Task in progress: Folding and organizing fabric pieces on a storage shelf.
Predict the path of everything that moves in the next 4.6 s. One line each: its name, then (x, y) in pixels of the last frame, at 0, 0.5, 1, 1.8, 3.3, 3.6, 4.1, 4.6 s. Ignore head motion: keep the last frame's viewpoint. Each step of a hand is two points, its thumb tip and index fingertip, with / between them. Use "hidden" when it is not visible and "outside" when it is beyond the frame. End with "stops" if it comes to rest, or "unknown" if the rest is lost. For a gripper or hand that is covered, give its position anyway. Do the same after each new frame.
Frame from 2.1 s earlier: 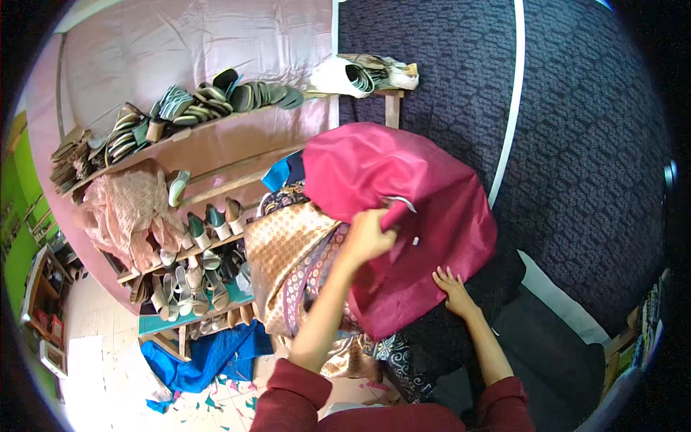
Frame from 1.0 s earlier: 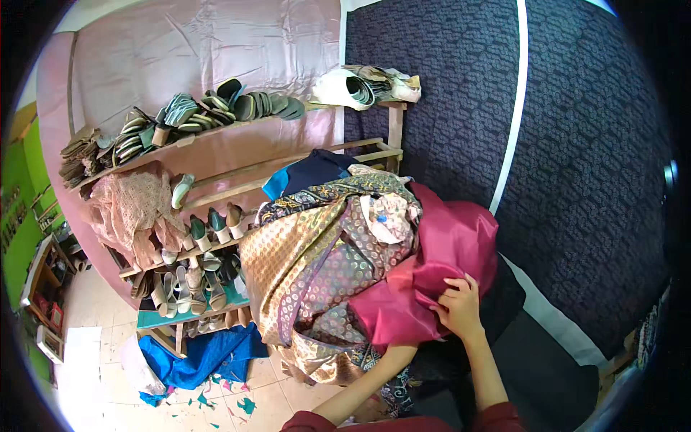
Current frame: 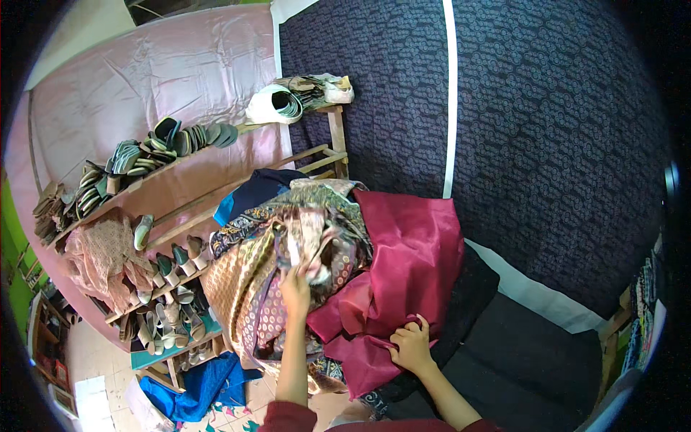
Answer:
pink floral fabric: (310, 243) (300, 284) (303, 291) (312, 203) (261, 217) (260, 217) (211, 321) (225, 318)
gold and purple brocade fabric: (259, 292) (247, 313) (241, 314) (272, 332) (239, 336) stops
dark patterned batik fabric: (292, 205) (292, 205) (292, 205) (294, 260) (299, 252) (295, 253) (296, 252) (301, 249)
left hand: (301, 269)/(303, 265) (282, 311)/(287, 311) (302, 325)/(300, 316) (259, 277)/(263, 273) (254, 309)/(219, 278) (230, 315)/(213, 292) (163, 368)/(161, 354) (229, 331)/(213, 322)
right hand: (391, 348)/(392, 342) (390, 355)/(392, 338) (316, 277)/(318, 233) (289, 291)/(302, 250) (323, 248)/(318, 234) stops

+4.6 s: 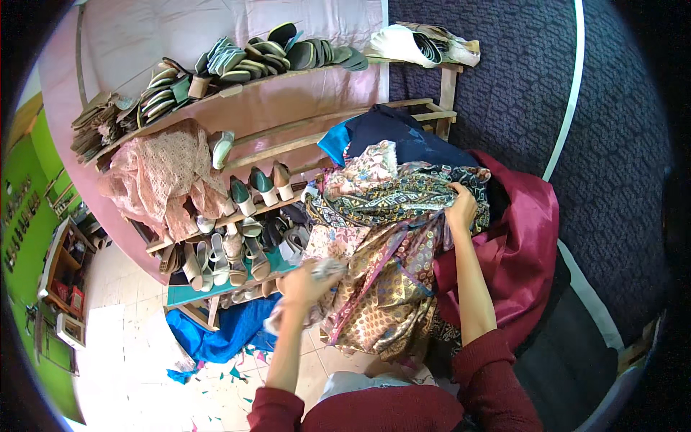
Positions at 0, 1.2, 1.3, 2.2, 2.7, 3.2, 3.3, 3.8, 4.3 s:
pink floral fabric: (324, 259) (329, 244) (327, 235) (370, 137) (375, 144) (381, 148) (380, 148) (393, 130) (405, 128)
gold and purple brocade fabric: (385, 289) (387, 287) (383, 285) (418, 222) (435, 220) (436, 224) (438, 216) (448, 177) (464, 190)
dark patterned batik fabric: (397, 198) (388, 176) (385, 165) (450, 114) (465, 132) (457, 132) (456, 130) (458, 93) (457, 122)
left hand: (325, 275)/(305, 262) (329, 276)/(324, 256) (343, 262)/(339, 242) (415, 137)/(417, 123) (434, 140)/(426, 128) (443, 183)/(445, 134) (439, 172)/(442, 139) (448, 127)/(449, 111) (463, 145)/(449, 107)
right hand: (448, 200)/(447, 184) (428, 171)/(417, 157) (425, 153)/(410, 141) (456, 114)/(454, 107) (469, 125)/(464, 118) (467, 166)/(458, 144) (466, 147)/(462, 140) (476, 108)/(471, 97) (493, 147)/(484, 139)

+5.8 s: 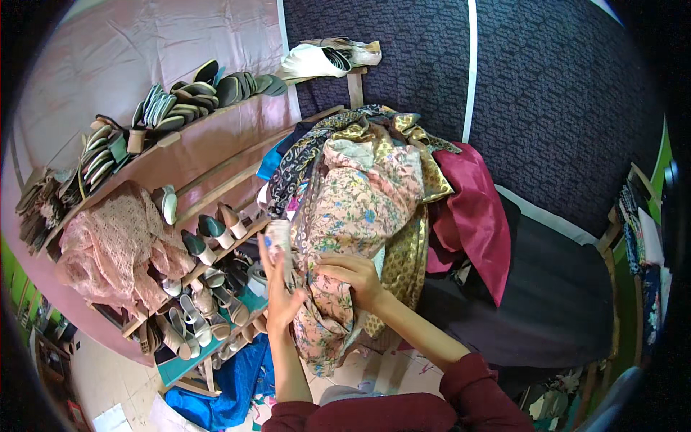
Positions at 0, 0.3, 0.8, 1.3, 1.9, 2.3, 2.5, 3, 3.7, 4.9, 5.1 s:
pink floral fabric: (351, 232) (375, 305) (419, 397) (501, 390) (533, 431) (521, 400) (496, 401) (512, 386) (518, 377) (497, 379) (499, 376)
left hand: (309, 297)/(281, 244) (366, 369)/(349, 319) (419, 362)/(415, 361) (469, 331)/(465, 327) (521, 425)/(553, 395) (549, 355)/(556, 343) (545, 359)/(553, 347) (517, 340)/(520, 331) (510, 289)/(518, 282) (521, 337)/(524, 322) (490, 331)/(493, 315)
right hand: (330, 278)/(319, 270) (358, 339)/(355, 324) (459, 389)/(468, 372) (556, 392)/(557, 385) (590, 370)/(584, 369) (540, 402)/(579, 371) (546, 388)/(563, 375) (595, 359)/(584, 362) (598, 371)/(607, 363) (534, 356)/(546, 336) (553, 354)/(556, 338)

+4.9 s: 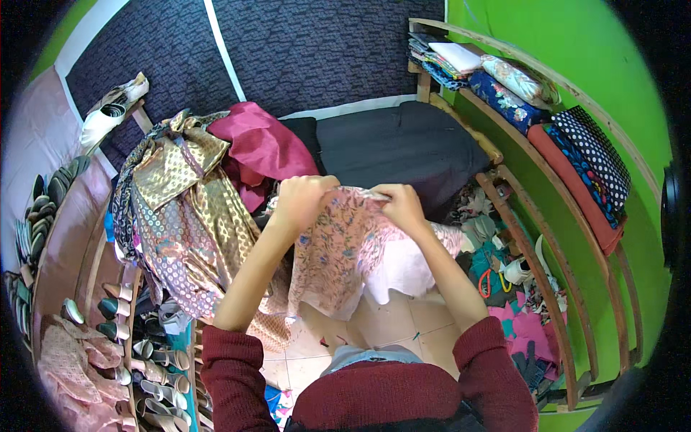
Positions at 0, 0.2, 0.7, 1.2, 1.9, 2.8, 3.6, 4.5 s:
pink floral fabric: (356, 243) (359, 240) (359, 237) (379, 233) (380, 237) (376, 271) (414, 239) (415, 241)
left hand: (336, 198)/(329, 186) (315, 214)/(308, 202) (312, 184)/(310, 181) (339, 180)/(341, 182) (358, 188)/(361, 186) (381, 227)/(382, 214) (383, 274)/(382, 269) (398, 285)/(387, 278)
right hand: (377, 204)/(374, 182) (396, 190)/(385, 177) (433, 188)/(428, 179) (445, 186)/(440, 175) (428, 192)/(428, 190) (387, 206)/(382, 180) (445, 173)/(444, 157) (429, 165)/(433, 150)

